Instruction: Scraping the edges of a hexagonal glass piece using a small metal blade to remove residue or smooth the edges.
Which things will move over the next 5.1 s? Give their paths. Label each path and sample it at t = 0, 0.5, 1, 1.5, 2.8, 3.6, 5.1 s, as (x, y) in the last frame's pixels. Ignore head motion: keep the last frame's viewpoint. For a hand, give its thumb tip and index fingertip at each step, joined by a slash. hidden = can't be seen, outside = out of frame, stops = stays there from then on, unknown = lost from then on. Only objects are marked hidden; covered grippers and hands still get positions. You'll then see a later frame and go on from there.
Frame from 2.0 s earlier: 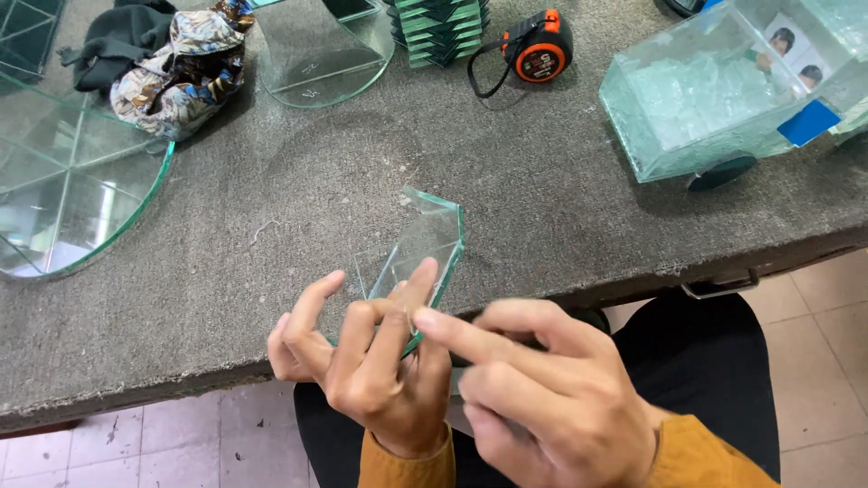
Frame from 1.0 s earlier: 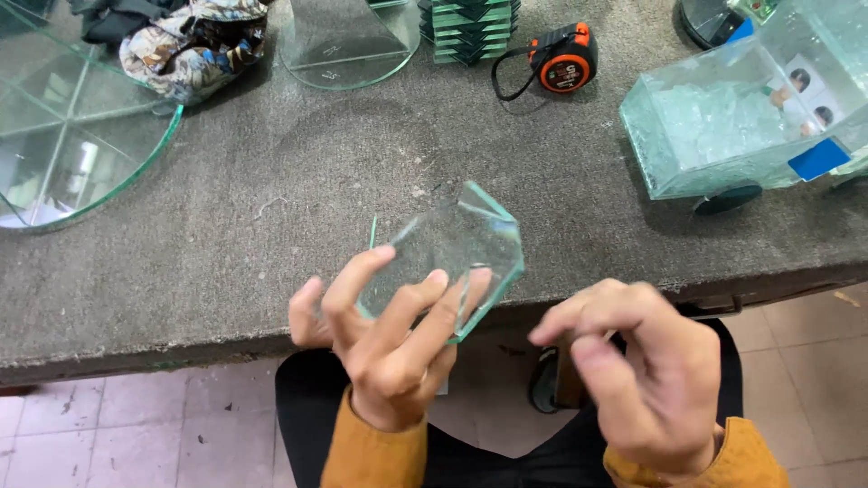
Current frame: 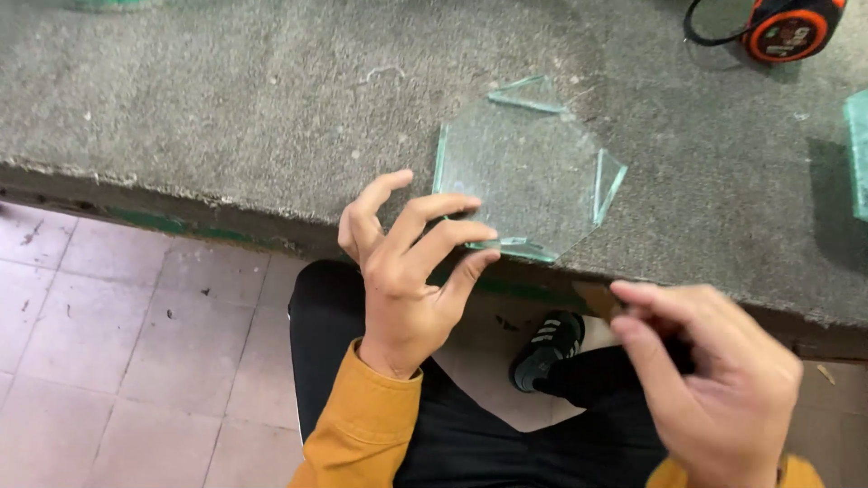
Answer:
small metal snap-off blade: (610, 304) (559, 263) hidden hidden hidden hidden hidden
right hand: (618, 308)/(621, 288) (557, 265)/(541, 261) (572, 273)/(544, 267) (581, 270)/(556, 266) (604, 282)/(574, 273) (599, 274)/(569, 265) (583, 273)/(559, 262)

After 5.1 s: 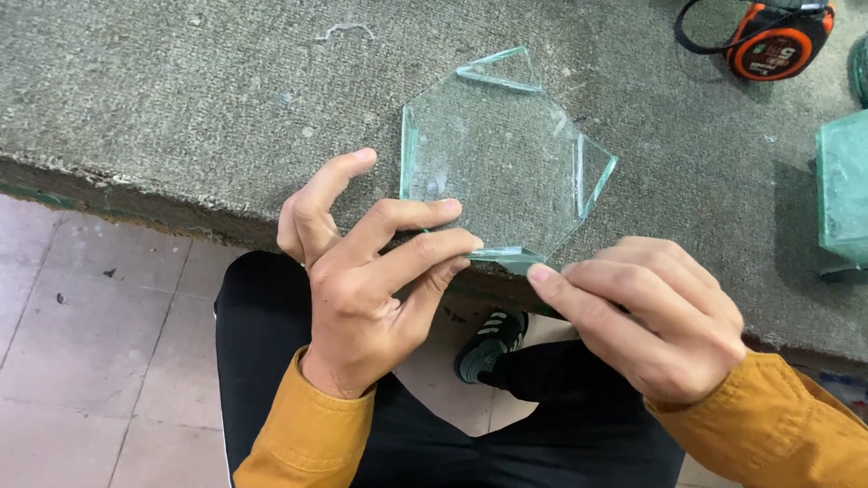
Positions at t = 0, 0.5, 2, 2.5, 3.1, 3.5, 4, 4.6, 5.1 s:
polygonal glass piece with triangular tabs: (492, 165) (492, 165) (544, 163) (662, 105) (635, 63) (618, 76) (671, 441) outside outside
small metal snap-off blade: hidden hidden (640, 302) (681, 234) (681, 198) (694, 198) (751, 428) outside outside
left hand: (463, 244)/(476, 244) (463, 243)/(477, 245) (544, 247)/(528, 232) (627, 86)/(646, 87) outside/(679, 68) (621, 169)/outside outside/(702, 470) outside outside
right hand: (569, 293)/(541, 278) (583, 294)/(549, 280) (666, 292)/(646, 286) (700, 216)/(664, 235) (713, 183)/(660, 209) (726, 183)/(670, 209) outside outside outside

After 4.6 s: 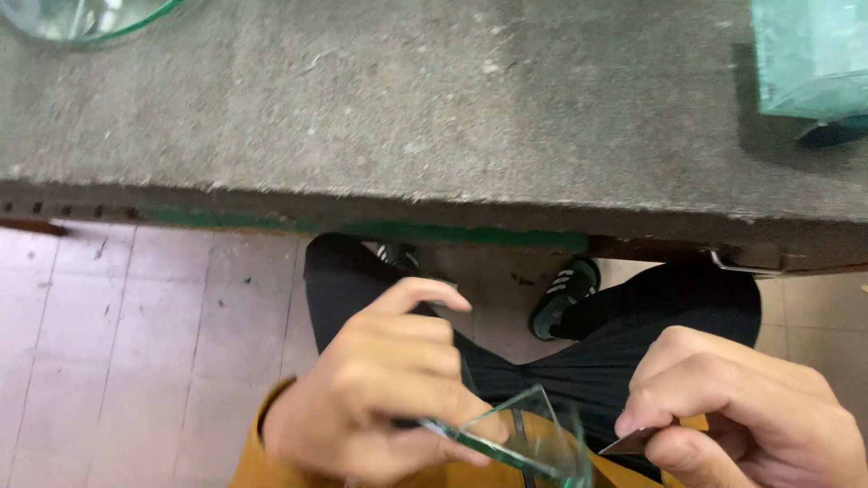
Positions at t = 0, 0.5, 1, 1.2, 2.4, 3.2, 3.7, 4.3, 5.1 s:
polygonal glass piece with triangular tabs: (513, 441) outside outside outside outside outside outside outside outside
small metal snap-off blade: (635, 442) outside outside hidden hidden hidden hidden hidden hidden
left hand: (486, 452)/(493, 439) outside outside outside outside outside outside outside outside
right hand: (655, 431)/(624, 428) outside/(524, 473) outside outside outside outside outside outside outside

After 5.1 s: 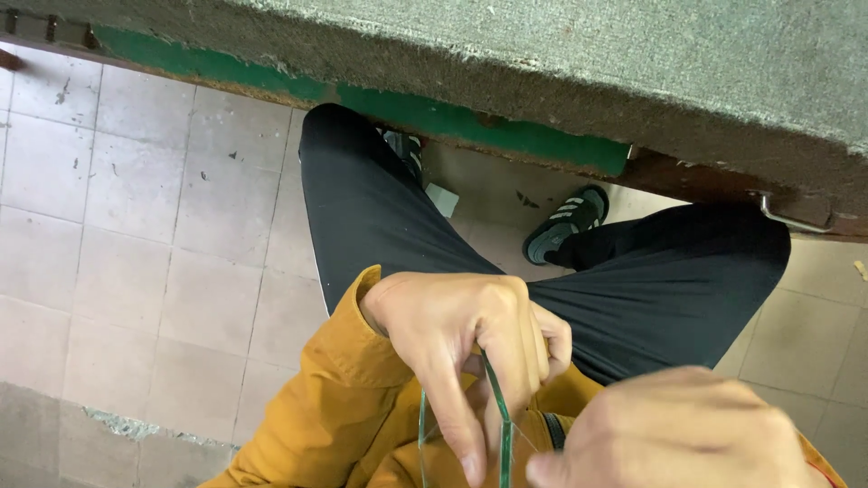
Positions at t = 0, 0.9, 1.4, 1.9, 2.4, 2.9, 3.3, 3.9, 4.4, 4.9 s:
polygonal glass piece with triangular tabs: (498, 436) outside outside outside outside outside outside outside outside outside
small metal snap-off blade: hidden outside outside outside outside outside outside (841, 28) (808, 112) (635, 143)
left hand: (463, 473)/(473, 430) outside outside outside outside outside outside outside (692, 94)/(679, 50) (547, 60)/(541, 51)
right hand: outside outside outside outside outside outside outside outside (843, 89)/(826, 53) (652, 136)/(651, 60)

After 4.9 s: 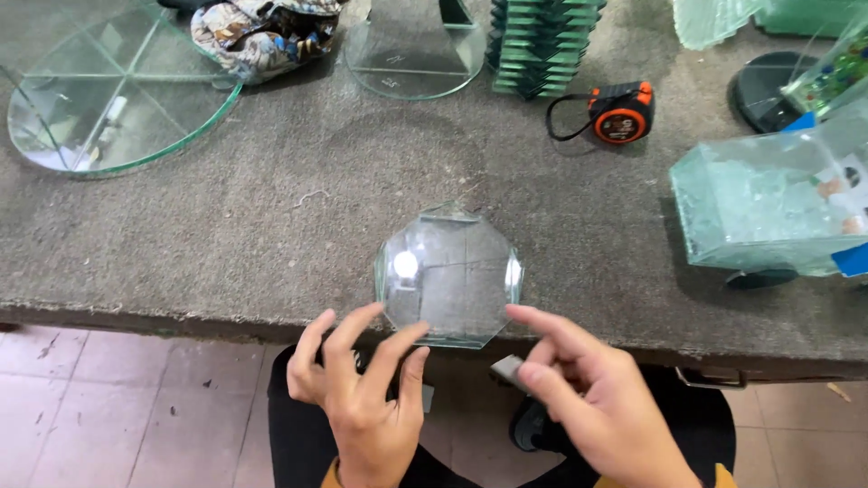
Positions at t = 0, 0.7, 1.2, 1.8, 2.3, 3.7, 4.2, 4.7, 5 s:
polygonal glass piece with triangular tabs: (449, 279) (446, 333) (447, 345) (448, 344) (444, 347) (437, 317) (440, 318) (441, 323) (443, 333)
small metal snap-off blade: (515, 373) (508, 437) (503, 482) (505, 455) (506, 436) hidden hidden hidden hidden
left hand: (423, 344)/(424, 329) (409, 409)/(396, 345) (406, 414)/(395, 354) (396, 410)/(402, 357) (410, 436)/(400, 360) (394, 380)/(397, 384) (389, 379)/(396, 385) (390, 385)/(397, 391) (390, 390)/(393, 395)
right hand: (524, 367)/(509, 312) (462, 477)/(437, 403) outside/(497, 464) unknown

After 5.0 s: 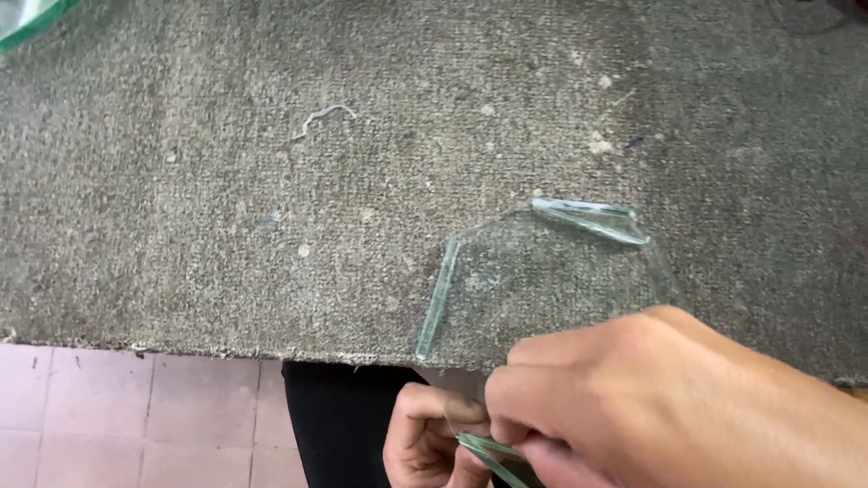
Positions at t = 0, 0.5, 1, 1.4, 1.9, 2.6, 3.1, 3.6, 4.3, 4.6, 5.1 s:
polygonal glass piece with triangular tabs: (549, 336) (564, 335) (574, 333) (569, 331) (562, 328) (548, 333) (562, 328) (570, 314) (559, 309) stops
small metal snap-off blade: hidden hidden hidden hidden hidden hidden hidden (786, 411) outside outside outside
left hand: (484, 439)/(474, 423) (478, 436)/(468, 423) (482, 434)/(465, 431) (479, 437)/(456, 425) (495, 425)/(450, 417) (491, 421)/(444, 415) (495, 427)/(450, 411) (473, 417)/(447, 394) outside outside outside
right hand: (539, 434)/(542, 453) (550, 409)/(576, 438) (566, 439)/(564, 461) (561, 440)/(546, 463) (584, 452)/(581, 467) (556, 445)/(579, 453) (589, 451)/(601, 465) (802, 409)/(731, 357) outside/(717, 453) outside/(691, 457) outside

